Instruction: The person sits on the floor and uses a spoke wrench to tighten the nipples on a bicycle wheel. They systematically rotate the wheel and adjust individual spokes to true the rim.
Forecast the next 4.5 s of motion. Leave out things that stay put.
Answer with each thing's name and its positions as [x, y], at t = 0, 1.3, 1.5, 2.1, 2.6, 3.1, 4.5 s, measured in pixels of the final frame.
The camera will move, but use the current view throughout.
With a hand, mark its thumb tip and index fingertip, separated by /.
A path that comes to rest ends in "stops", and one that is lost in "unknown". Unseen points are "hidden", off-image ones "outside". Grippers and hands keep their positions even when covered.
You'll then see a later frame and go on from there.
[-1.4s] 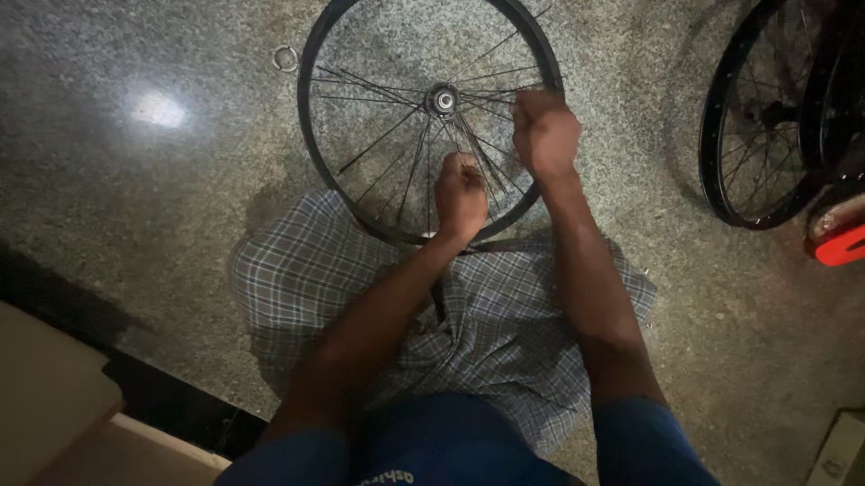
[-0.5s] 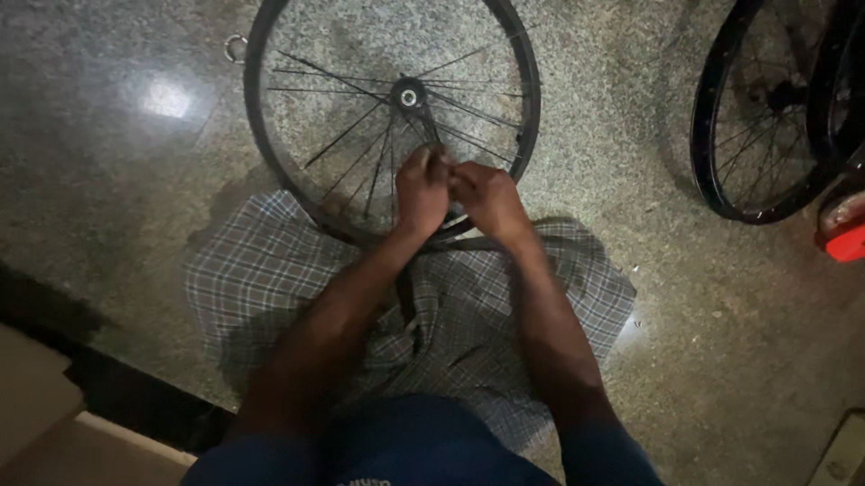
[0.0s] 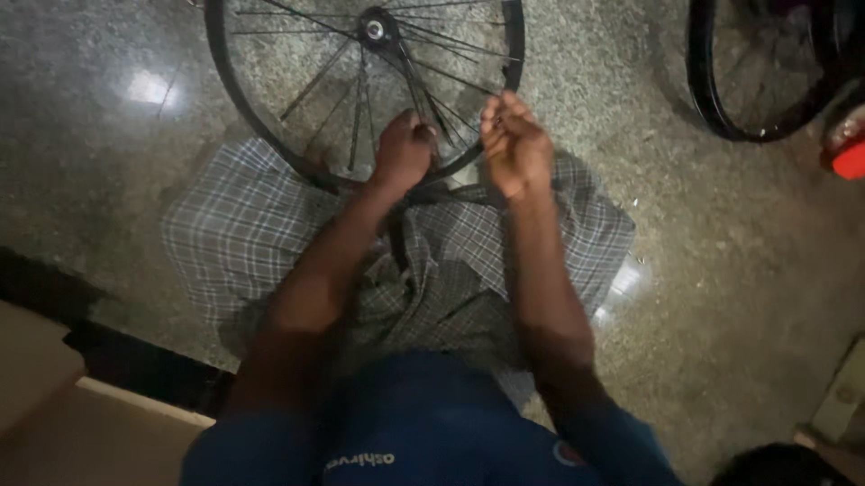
left hand: [432, 127]/[429, 128] [441, 141]/[432, 135] [440, 145]/[432, 137] [443, 137]/[431, 130] [443, 122]/[430, 118] stops
right hand: [507, 111]/[505, 98] [509, 131]/[512, 121] [515, 128]/[509, 119] [461, 172]/[466, 169] [450, 166]/[455, 160] [449, 163]/[452, 155] [463, 153]/[454, 156]

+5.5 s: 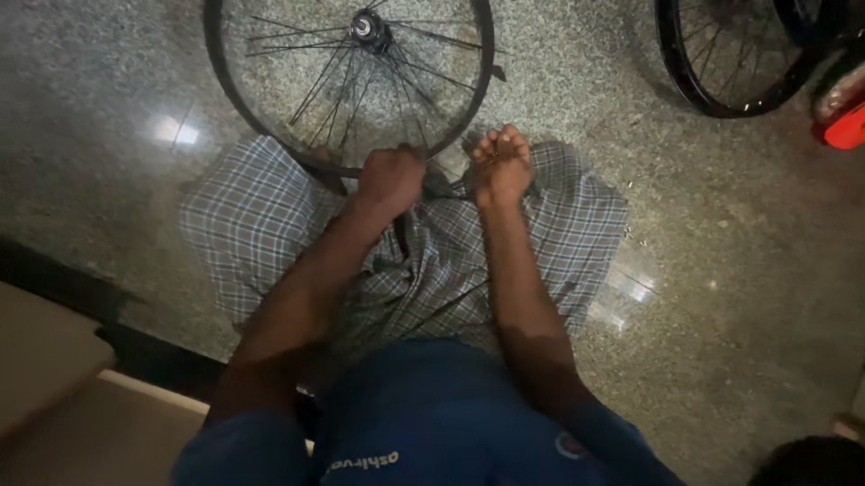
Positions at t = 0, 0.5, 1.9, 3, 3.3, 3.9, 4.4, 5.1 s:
left hand: [412, 174]/[409, 170] [426, 144]/[426, 132] [436, 120]/[438, 118] [433, 127]/[430, 129] [430, 125]/[428, 119] [442, 129]/[435, 130] stops
right hand: [504, 133]/[505, 129] [500, 126]/[498, 133] [483, 129]/[482, 127] [458, 146]/[454, 142] [459, 145]/[457, 143] [451, 152]/[451, 147] [451, 150]/[450, 145] [457, 148]/[462, 134]

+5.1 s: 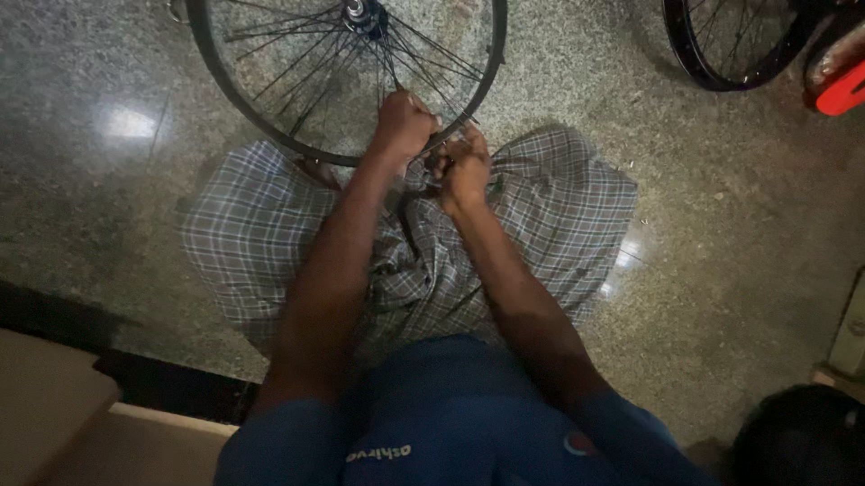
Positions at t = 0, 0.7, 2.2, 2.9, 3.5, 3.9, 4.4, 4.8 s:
black bicycle wheel with loose spokes: [350, 20] [352, 16] [336, 30] [338, 29] [331, 26] [329, 30] [340, 31] [339, 35]
left hand: [440, 121]/[429, 129] [439, 122]/[429, 127] [388, 87]/[376, 74] [383, 87]/[370, 72] [386, 76]/[378, 75] [379, 67]/[385, 82] [383, 76]/[384, 83] [393, 78]/[393, 83]
right hand: [454, 142]/[459, 127] [449, 140]/[449, 136] [408, 99]/[403, 86] [385, 53]/[393, 46] [398, 3]/outside [358, 61]/[365, 70] [423, 94]/[442, 94] [419, 116]/[430, 117]

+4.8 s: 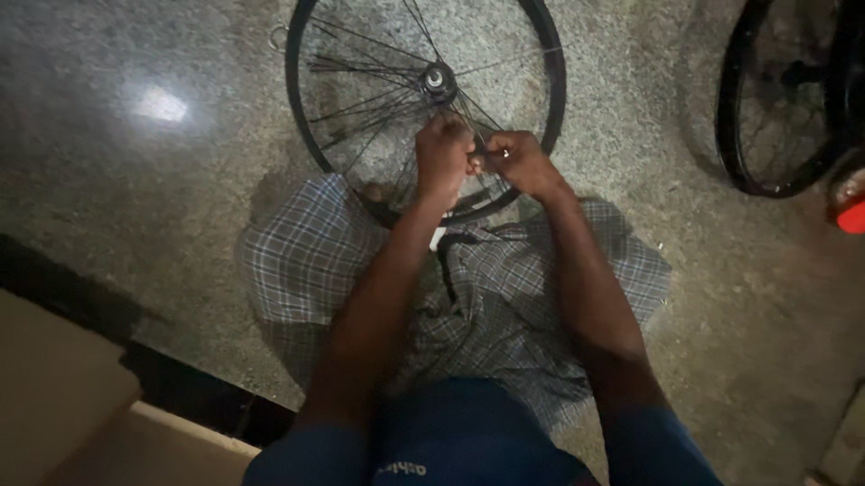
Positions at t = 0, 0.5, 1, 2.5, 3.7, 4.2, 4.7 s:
left hand: [467, 128]/[467, 133] [473, 128]/[460, 124] [489, 172]/[486, 174] [494, 161]/[485, 161] stops
right hand: [480, 164]/[489, 167] [482, 187]/[478, 176] [536, 189]/[536, 180] [501, 200]/[502, 195] [501, 198]/[508, 190] [499, 198]/[503, 187] [505, 185]/[496, 196]

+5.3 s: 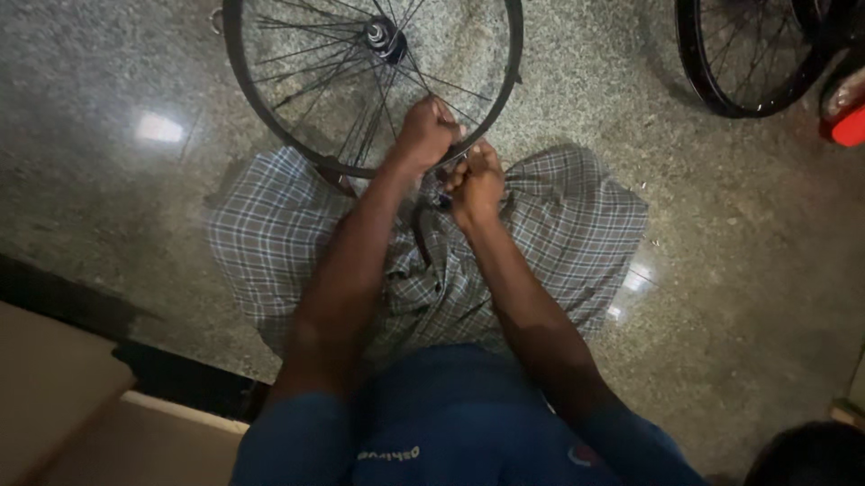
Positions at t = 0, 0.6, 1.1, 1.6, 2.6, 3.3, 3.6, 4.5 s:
left hand: [463, 130]/[449, 126] [452, 128]/[445, 120] [413, 133]/[384, 103] [442, 127]/[434, 126] [460, 143]/[450, 136] [460, 140]/[448, 133] stops
right hand: [474, 148]/[471, 143] [457, 156]/[455, 139] [506, 142]/[502, 139] [485, 146]/[485, 141] [474, 167]/[476, 164] [453, 172]/[460, 175] [471, 162]/[479, 165] [465, 162]/[473, 165]

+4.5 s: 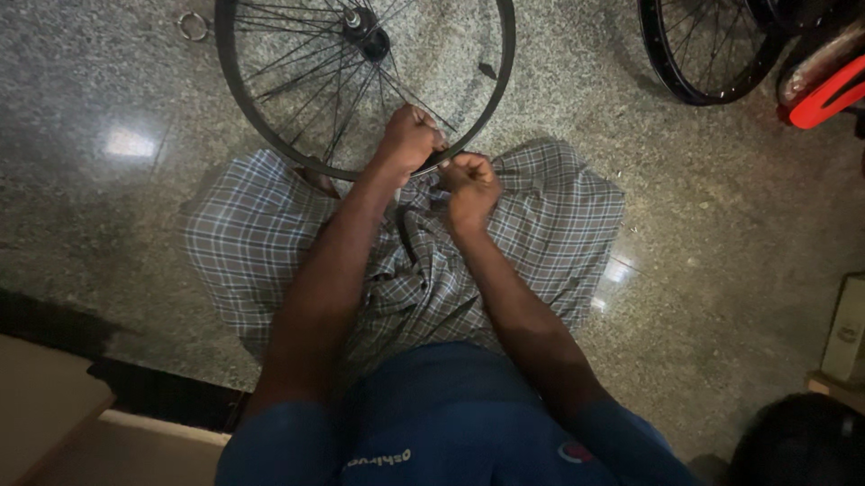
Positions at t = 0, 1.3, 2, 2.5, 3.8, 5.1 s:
black bicycle wheel with loose spokes: [366, 38] [367, 43] [370, 43] [373, 40] [358, 38] [346, 30]
left hand: [439, 133]/[432, 125] [444, 142]/[433, 151] [445, 140]/[433, 153] [443, 141]/[435, 148] [407, 134]/[397, 130] [396, 80]/[381, 70]
right hand: [447, 160]/[455, 162] [443, 161]/[455, 156] [448, 159]/[461, 153] [452, 158]/[462, 151] [439, 63]/[444, 30] [370, 5]/[376, 23]

